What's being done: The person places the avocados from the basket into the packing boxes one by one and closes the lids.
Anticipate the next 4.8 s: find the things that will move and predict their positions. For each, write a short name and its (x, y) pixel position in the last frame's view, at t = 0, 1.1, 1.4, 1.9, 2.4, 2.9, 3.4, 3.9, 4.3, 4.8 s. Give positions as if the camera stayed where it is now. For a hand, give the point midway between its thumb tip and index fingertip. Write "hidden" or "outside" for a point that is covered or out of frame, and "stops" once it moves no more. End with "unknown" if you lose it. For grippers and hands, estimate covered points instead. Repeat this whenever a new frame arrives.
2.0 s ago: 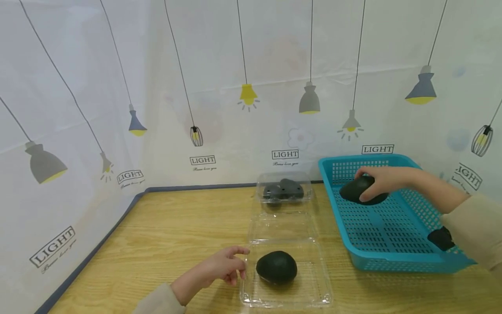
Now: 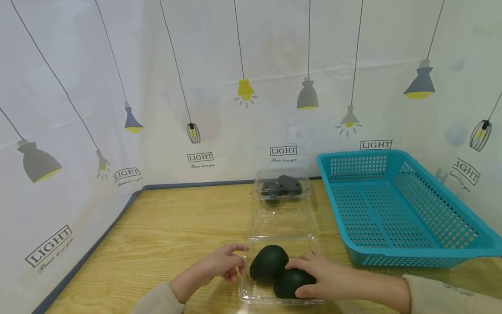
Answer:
dark green avocado: (295, 284) (297, 273) stops
left hand: (249, 250) (250, 227) (250, 228) (249, 225) (248, 220) (243, 227) (245, 255) (243, 263) (249, 271) (248, 271)
right hand: (288, 275) (319, 270) (320, 273) (320, 272) (318, 265) (318, 260) (327, 258) (324, 269) (321, 274) (321, 274)

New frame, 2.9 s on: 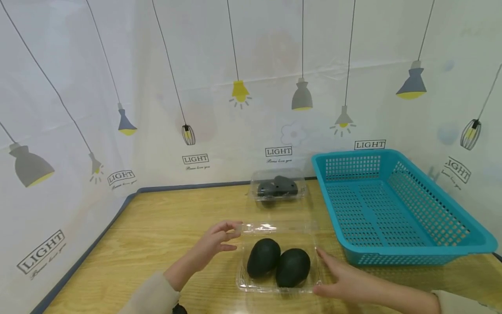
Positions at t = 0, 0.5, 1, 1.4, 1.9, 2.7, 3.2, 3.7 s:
dark green avocado: (293, 267) (293, 267) (293, 267) (293, 267) (293, 267) (289, 265) (290, 240) (292, 229)
clear plastic clamshell box: (278, 257) (281, 261) (280, 261) (281, 262) (281, 263) (281, 259) (282, 236) (283, 224)
dark green avocado: (264, 257) (264, 257) (264, 257) (264, 257) (264, 257) (260, 258) (263, 237) (267, 226)
left hand: (240, 228) (242, 257) (240, 264) (246, 272) (244, 273) (245, 269) (251, 246) (254, 236)
right hand: (314, 260) (323, 258) (320, 269) (318, 273) (317, 273) (317, 265) (316, 245) (317, 234)

